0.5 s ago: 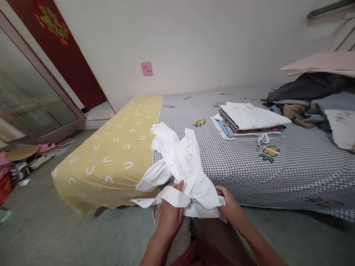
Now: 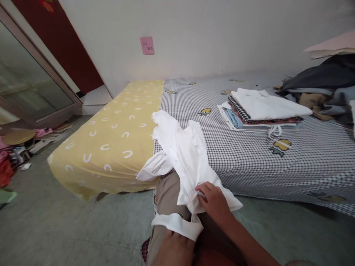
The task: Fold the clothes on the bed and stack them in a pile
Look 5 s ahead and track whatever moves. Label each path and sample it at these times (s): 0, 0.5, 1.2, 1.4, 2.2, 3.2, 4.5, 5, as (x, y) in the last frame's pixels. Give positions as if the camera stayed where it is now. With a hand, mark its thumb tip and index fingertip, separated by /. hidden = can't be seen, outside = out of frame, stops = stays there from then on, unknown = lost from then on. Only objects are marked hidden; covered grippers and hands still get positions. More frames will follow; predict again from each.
white garment with long ties: (187, 163) (187, 161) (188, 155) (187, 155) (188, 155) (187, 157) stops
right hand: (201, 195)/(194, 191) (201, 203)/(191, 200) (210, 185)/(209, 190) (217, 180)/(215, 183) (207, 186)/(204, 186) (222, 186)/(215, 175) (239, 203)/(228, 206) unknown

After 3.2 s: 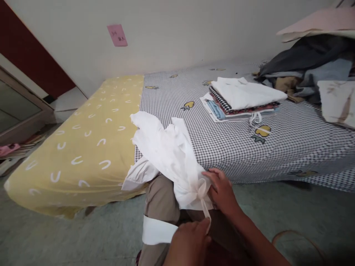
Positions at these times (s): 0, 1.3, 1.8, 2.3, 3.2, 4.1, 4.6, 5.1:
white garment with long ties: (173, 157) (170, 161) (171, 161) (166, 163) (168, 156) (172, 163) (171, 160) (166, 180)
left hand: (200, 236)/(206, 219) (159, 177)/(164, 186) (167, 186)/(170, 190) outside (156, 190)/(153, 187) (152, 200)/(152, 190) (175, 192)/(172, 176) (145, 242)/(158, 213)
right hand: (210, 183)/(203, 173) (223, 208)/(215, 209) unknown

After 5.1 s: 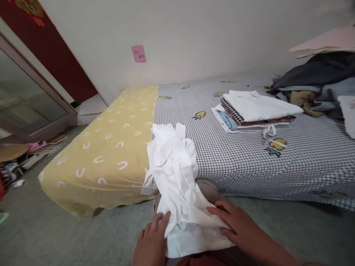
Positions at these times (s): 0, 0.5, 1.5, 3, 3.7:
white garment with long ties: (177, 185) (175, 174) (174, 182) (173, 163) (177, 177)
left hand: (156, 244)/(169, 217) (181, 206)/(176, 202) (162, 209)/(164, 215) (181, 192)/(189, 191) (186, 197)/(192, 200)
right hand: (223, 228)/(208, 210) (189, 206)/(192, 210) (195, 193)/(191, 201) unknown

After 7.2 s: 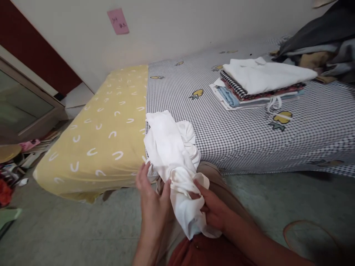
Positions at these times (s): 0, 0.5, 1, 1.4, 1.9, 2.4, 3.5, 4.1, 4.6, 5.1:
white garment with long ties: (176, 166) (176, 165) (176, 164) (175, 168) (174, 167) (174, 166) (173, 170) (172, 168) (176, 173) (176, 172)
left hand: (167, 182)/(155, 167) (191, 210)/(196, 199) (191, 197)/(195, 196) (191, 197)/(191, 206) (185, 191)/(189, 205) (195, 201)/(199, 190) (174, 193)/(180, 205) (166, 192)/(166, 193) (161, 191)/(156, 203) (146, 192)/(143, 196)
right hand: (192, 180)/(191, 197) (191, 182)/(194, 192) (190, 177)/(191, 185) (190, 197)/(195, 209) (187, 197)/(183, 190) (193, 189)/(195, 191) (187, 204)/(183, 206) (182, 202)/(182, 198) (200, 188)/(200, 191) unknown

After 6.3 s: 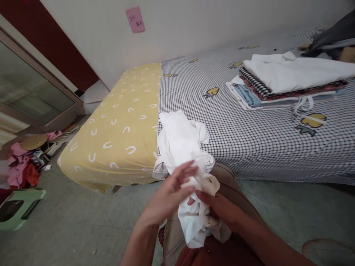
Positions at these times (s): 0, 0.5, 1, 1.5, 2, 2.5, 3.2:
left hand: (197, 187)/(194, 163) (186, 200)/(184, 191) unknown
right hand: (195, 190)/(188, 201) (202, 182)/(201, 198) (205, 180)/(206, 194) (207, 183)/(209, 198) (201, 206)/(199, 192) (200, 201)/(205, 199) (192, 200)/(189, 187)

